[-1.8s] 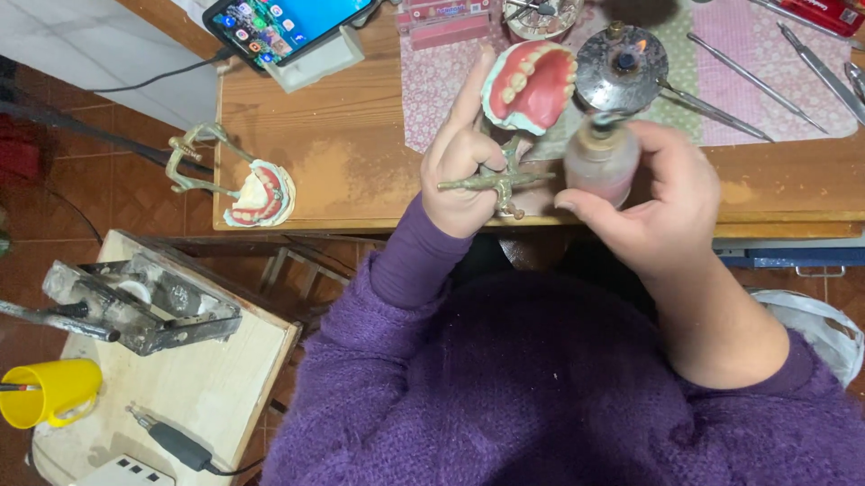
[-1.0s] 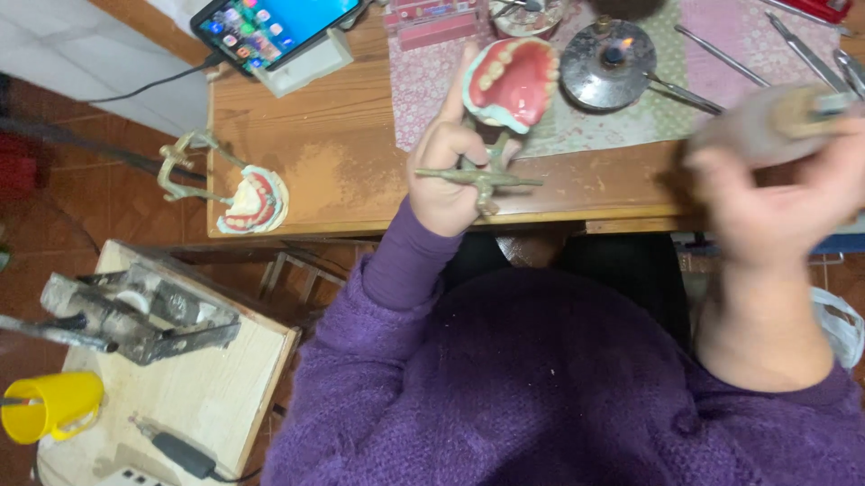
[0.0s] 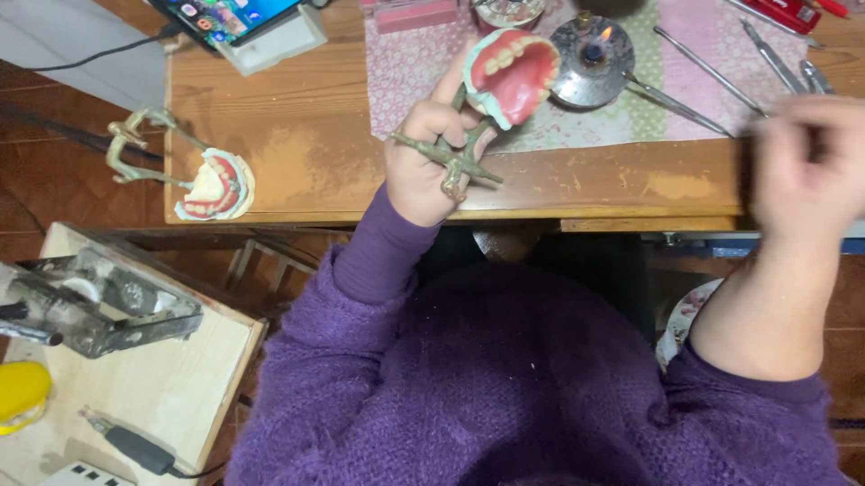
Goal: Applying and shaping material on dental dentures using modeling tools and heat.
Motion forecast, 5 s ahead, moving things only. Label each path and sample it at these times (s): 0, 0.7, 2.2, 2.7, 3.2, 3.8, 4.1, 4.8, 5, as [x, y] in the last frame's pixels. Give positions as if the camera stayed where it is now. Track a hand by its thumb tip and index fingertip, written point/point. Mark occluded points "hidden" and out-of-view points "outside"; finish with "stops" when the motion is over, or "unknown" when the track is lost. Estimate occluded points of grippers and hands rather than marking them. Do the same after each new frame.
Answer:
upper wax denture on metal articulator frame: [500, 99] [506, 99] [511, 106] [511, 107] [517, 106] [516, 106] [514, 106] [524, 105] [523, 104]
metal wax spatula: [679, 107] [728, 85] [710, 78] [707, 79] [707, 79] [706, 79] [725, 88] [605, 158] [604, 158]
left hand: [494, 137]/[462, 139] [502, 139]/[467, 140] [508, 149]/[468, 154] [510, 148]/[469, 149] [509, 142]/[474, 150] [510, 145]/[474, 152] [511, 146]/[474, 157] [520, 148]/[479, 150] [521, 150]/[483, 151]
right hand: [776, 123]/[778, 123] [687, 77]/[695, 50] [729, 70]/[704, 60] [728, 71]/[701, 62] [728, 70]/[702, 63] [725, 72]/[699, 63] [732, 73]/[712, 63] [613, 182]/[598, 156] [609, 184]/[596, 156]

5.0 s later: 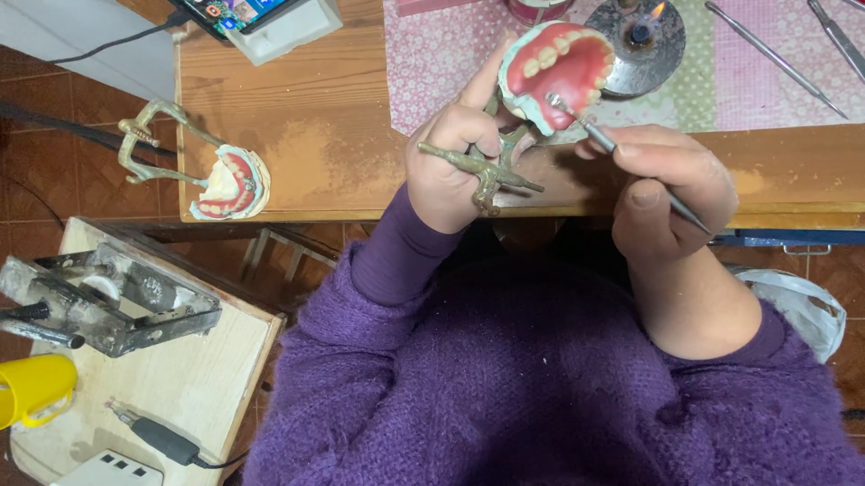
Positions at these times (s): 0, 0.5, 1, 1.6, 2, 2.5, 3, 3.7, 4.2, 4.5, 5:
upper wax denture on metal articulator frame: [541, 100] [541, 99] [540, 98] [524, 94] [517, 93] [506, 97] [514, 96] [543, 89] [535, 83] [528, 84] [521, 89]
plastic alcohol torch bottle: hidden hidden hidden hidden hidden hidden hidden [617, 160] [595, 153] [596, 159] [605, 160]
metal wax spatula: [632, 165] [635, 177] [647, 178] [832, 31] [808, 80] [719, 98] [727, 86] stops
left hand: [538, 149]/[496, 152] [538, 144]/[496, 151] [533, 144]/[494, 154] [524, 143]/[484, 145] [521, 140]/[478, 139] [489, 139]/[472, 168] [512, 133]/[484, 149] [527, 124]/[496, 138] [527, 131]/[492, 140] [523, 130]/[488, 134] [523, 139]/[477, 131]
right hand: [637, 190]/[621, 158] [646, 197]/[631, 167] [645, 201]/[636, 178] outside [764, 129]/[817, 16] [798, 91]/[812, 80] outside [554, 188]/[637, 136] [532, 179]/[605, 130] [535, 179]/[612, 133] [542, 173]/[623, 127]

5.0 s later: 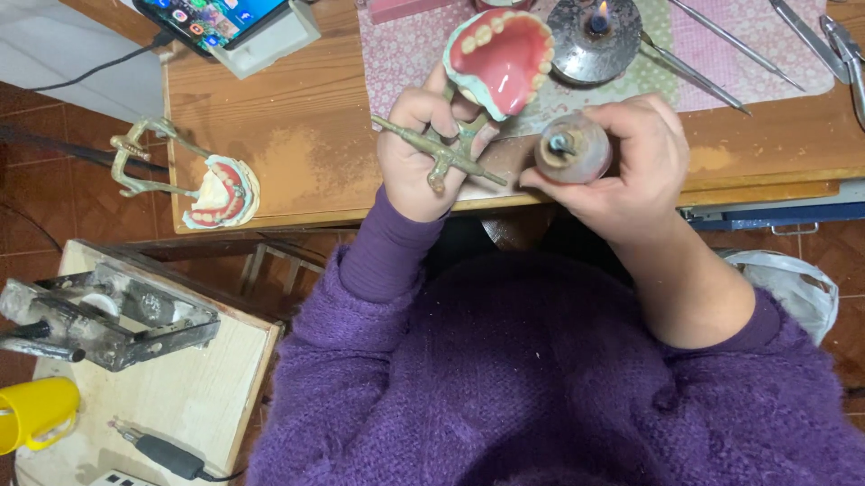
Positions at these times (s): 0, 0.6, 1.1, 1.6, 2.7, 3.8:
upper wax denture on metal articulator frame: [488, 88] [461, 80] [477, 77] [475, 73] [451, 83] [445, 153]
plastic alcohol torch bottle: [573, 150] [572, 154] [570, 133] [554, 145] [553, 150] [577, 161]
left hand: [495, 136]/[448, 131] [475, 140]/[434, 89] [464, 132]/[449, 68] [456, 132]/[453, 72] [420, 103]/[452, 35] [426, 104]/[482, 64]
right hand: [515, 167]/[588, 118] [510, 174]/[593, 112] [507, 159]/[594, 91] [493, 171]/[572, 106] [496, 183]/[566, 115] [524, 197]/[587, 126]

